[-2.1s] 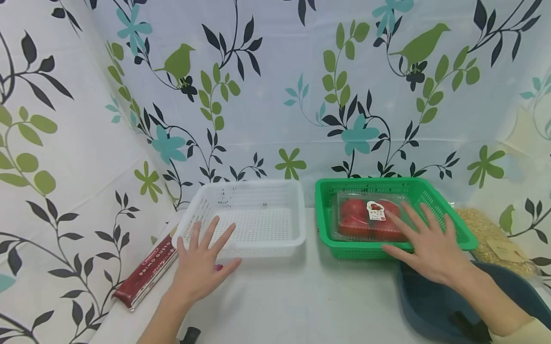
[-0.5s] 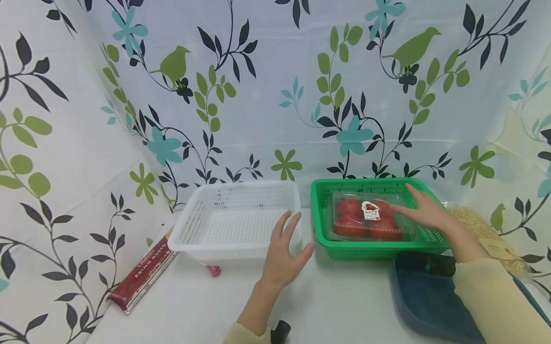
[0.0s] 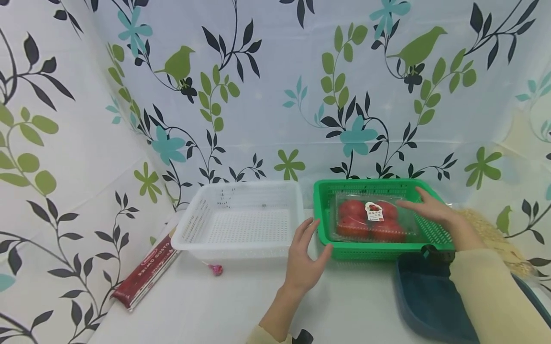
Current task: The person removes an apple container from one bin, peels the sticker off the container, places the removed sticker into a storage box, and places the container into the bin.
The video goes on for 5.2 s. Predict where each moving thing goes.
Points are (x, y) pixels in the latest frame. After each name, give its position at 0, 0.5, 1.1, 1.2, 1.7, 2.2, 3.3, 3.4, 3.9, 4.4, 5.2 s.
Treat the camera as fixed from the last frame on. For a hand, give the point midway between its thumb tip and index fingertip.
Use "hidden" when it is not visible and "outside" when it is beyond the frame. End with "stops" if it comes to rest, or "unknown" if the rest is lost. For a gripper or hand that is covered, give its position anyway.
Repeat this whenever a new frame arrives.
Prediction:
clear plastic container of red fruit: (372, 218) (372, 218) (372, 218) (372, 218) (372, 218) (371, 217) (374, 208) (374, 205) (370, 192) (359, 197) (335, 226)
white sticker with red fruit picture: (374, 211) (374, 211) (374, 211) (374, 211) (373, 211) (371, 209) (372, 197) (372, 195) (369, 180) (360, 184) (334, 215)
left hand: (321, 231) (325, 234) (326, 236) (327, 236) (327, 237) (327, 236) (328, 236) (327, 236) (325, 232) (299, 222) (271, 225)
right hand: (403, 193) (407, 196) (403, 207) (403, 211) (403, 212) (402, 208) (405, 191) (404, 189) (399, 182) (393, 186) (373, 213)

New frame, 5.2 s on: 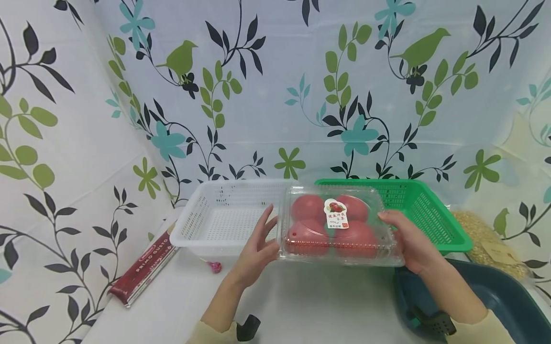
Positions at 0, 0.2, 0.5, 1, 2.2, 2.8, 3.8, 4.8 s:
clear plastic container of red fruit: (337, 226) (328, 238) (321, 252) (318, 276) (317, 296) stops
white sticker with red fruit picture: (336, 214) (328, 226) (321, 241) (318, 266) (317, 286) stops
left hand: (272, 223) (267, 231) (259, 243) (257, 266) (260, 284) (260, 285) (260, 282) (263, 269)
right hand: (374, 213) (367, 222) (359, 230) (359, 251) (356, 272) (349, 277) (353, 274) (349, 244)

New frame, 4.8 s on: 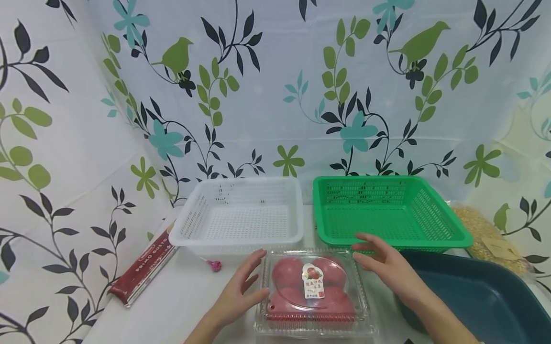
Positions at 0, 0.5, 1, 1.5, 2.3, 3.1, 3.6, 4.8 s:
right hand: (349, 242) (316, 250) (306, 257) (305, 259) (302, 266) (305, 268) (308, 265) (314, 260)

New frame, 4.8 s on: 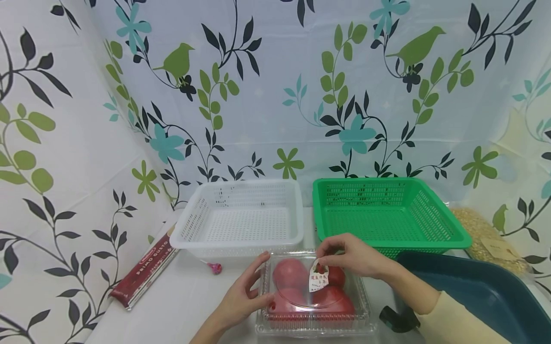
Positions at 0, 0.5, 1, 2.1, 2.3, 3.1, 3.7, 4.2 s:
white sticker with red fruit picture: (319, 276) (338, 264) (371, 260) (426, 290) (426, 296) (419, 294) stops
right hand: (314, 261) (334, 251) (366, 248) (417, 278) (416, 282) (416, 260) (384, 246) (357, 252)

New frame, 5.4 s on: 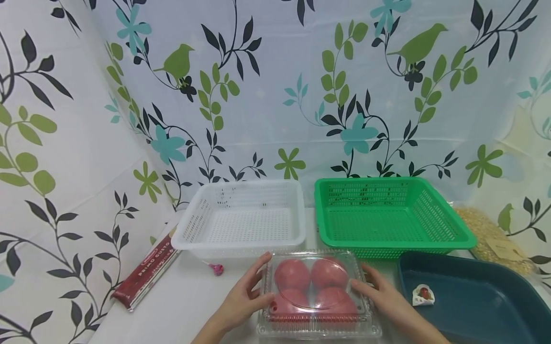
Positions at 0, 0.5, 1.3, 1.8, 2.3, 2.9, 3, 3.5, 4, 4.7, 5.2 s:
clear plastic container of red fruit: (316, 294) (316, 294) (316, 293) (315, 294) (313, 290) (309, 276) (309, 272) (305, 261) (304, 235) (290, 210) (278, 202)
left hand: (269, 272) (260, 274) (261, 281) (257, 279) (253, 273) (248, 262) (246, 260) (241, 253) (221, 242) (204, 249) (200, 248)
right hand: (351, 272) (350, 275) (351, 278) (352, 276) (357, 272) (354, 258) (353, 256) (351, 247) (344, 224) (325, 199) (310, 190)

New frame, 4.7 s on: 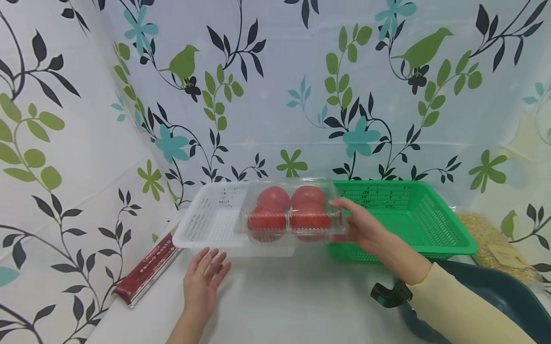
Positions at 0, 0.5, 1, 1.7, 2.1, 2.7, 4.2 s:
clear plastic container of red fruit: (291, 211) (279, 202) (269, 194) (261, 194) (257, 201) (254, 207) (240, 212)
right hand: (326, 201) (311, 191) (301, 182) (288, 182) (282, 185) (273, 188) (263, 201)

